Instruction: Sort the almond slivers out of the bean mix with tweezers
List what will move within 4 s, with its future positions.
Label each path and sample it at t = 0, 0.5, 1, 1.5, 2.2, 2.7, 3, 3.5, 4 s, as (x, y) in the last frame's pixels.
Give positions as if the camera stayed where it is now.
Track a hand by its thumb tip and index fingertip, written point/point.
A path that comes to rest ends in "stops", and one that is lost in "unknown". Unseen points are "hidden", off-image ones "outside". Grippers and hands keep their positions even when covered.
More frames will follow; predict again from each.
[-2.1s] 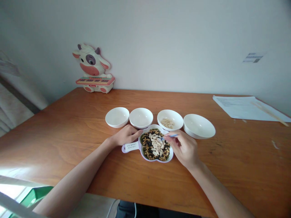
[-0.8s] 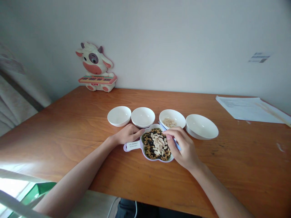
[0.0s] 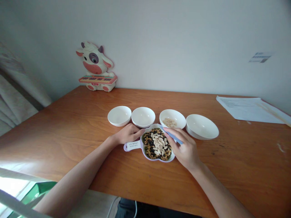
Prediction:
light blue tweezers: (174, 137) (166, 133) (164, 133) (163, 134) (179, 130) (186, 126) (193, 128) (179, 131) (177, 131)
right hand: (167, 136)/(163, 130) (163, 135)/(162, 132) (161, 134)/(160, 133) (161, 135)/(159, 132) (174, 131)/(173, 127) (182, 126)/(182, 122) (182, 127)/(184, 127) (175, 130)/(175, 132) (174, 129)/(173, 131)

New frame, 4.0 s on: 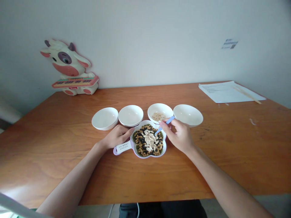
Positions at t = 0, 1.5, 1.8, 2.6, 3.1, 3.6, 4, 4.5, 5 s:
light blue tweezers: (165, 125) (173, 122) (180, 117) (167, 125) (164, 128) (163, 129) (160, 131) (162, 128) (170, 124)
right hand: (161, 123)/(161, 125) (170, 121)/(167, 121) (176, 116)/(172, 116) (164, 123)/(162, 126) (160, 126)/(161, 131) (159, 127)/(160, 131) (157, 129)/(159, 132) (159, 127)/(159, 128) (166, 122)/(164, 123)

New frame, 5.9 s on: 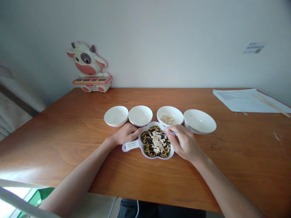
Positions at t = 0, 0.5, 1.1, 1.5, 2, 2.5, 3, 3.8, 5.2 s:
light blue tweezers: (169, 133) (168, 133) (182, 126) (185, 123) (182, 126) (176, 129) (174, 130) (175, 131) (177, 129)
right hand: (168, 133)/(166, 134) (166, 133)/(163, 134) (179, 125)/(174, 124) (182, 122)/(178, 120) (178, 125)/(176, 127) (174, 126)/(172, 126) (173, 126)/(171, 126) (174, 128)/(171, 132) (175, 125)/(173, 130)

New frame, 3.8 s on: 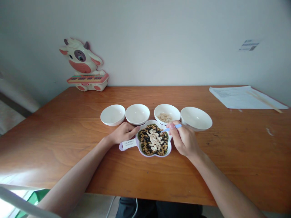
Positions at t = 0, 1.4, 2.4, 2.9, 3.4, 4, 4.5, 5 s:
light blue tweezers: (172, 128) (173, 127) (184, 120) (176, 123) (169, 124) (166, 127) (164, 127) (161, 129)
right hand: (171, 126)/(168, 130) (172, 123)/(169, 128) (183, 119)/(179, 116) (175, 123)/(169, 119) (166, 126)/(163, 121) (163, 129)/(161, 127) (161, 129)/(159, 128) (160, 131)/(157, 131)

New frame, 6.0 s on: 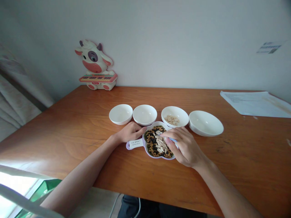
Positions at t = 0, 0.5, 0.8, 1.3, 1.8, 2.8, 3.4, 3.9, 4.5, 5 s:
light blue tweezers: (168, 137) (167, 136) (167, 134) (179, 128) (196, 121) (167, 131) (162, 136) (163, 135) (186, 123) (194, 120)
right hand: (167, 140)/(162, 138) (167, 140)/(161, 136) (167, 137)/(161, 130) (179, 129)/(174, 124) (194, 122)/(190, 116) (167, 133)/(164, 128) (162, 139)/(158, 135) (163, 137)/(159, 133) (183, 125)/(183, 121) (190, 121)/(189, 117)

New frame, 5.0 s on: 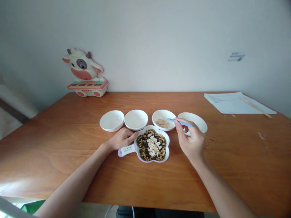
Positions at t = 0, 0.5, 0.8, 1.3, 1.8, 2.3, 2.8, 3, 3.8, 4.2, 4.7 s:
light blue tweezers: (180, 122) (161, 135) (160, 135) (160, 137) (160, 139) (158, 140) (158, 141) (158, 139) (156, 133) (156, 134) (173, 126)
right hand: (176, 124)/(176, 120) (160, 137)/(157, 134) (160, 137)/(156, 135) (159, 138)/(155, 136) (158, 139)/(153, 137) (158, 141)/(151, 138) (158, 140)/(151, 138) (158, 139)/(153, 137) (154, 136)/(154, 134) (156, 135)/(154, 134) (171, 127)/(169, 123)

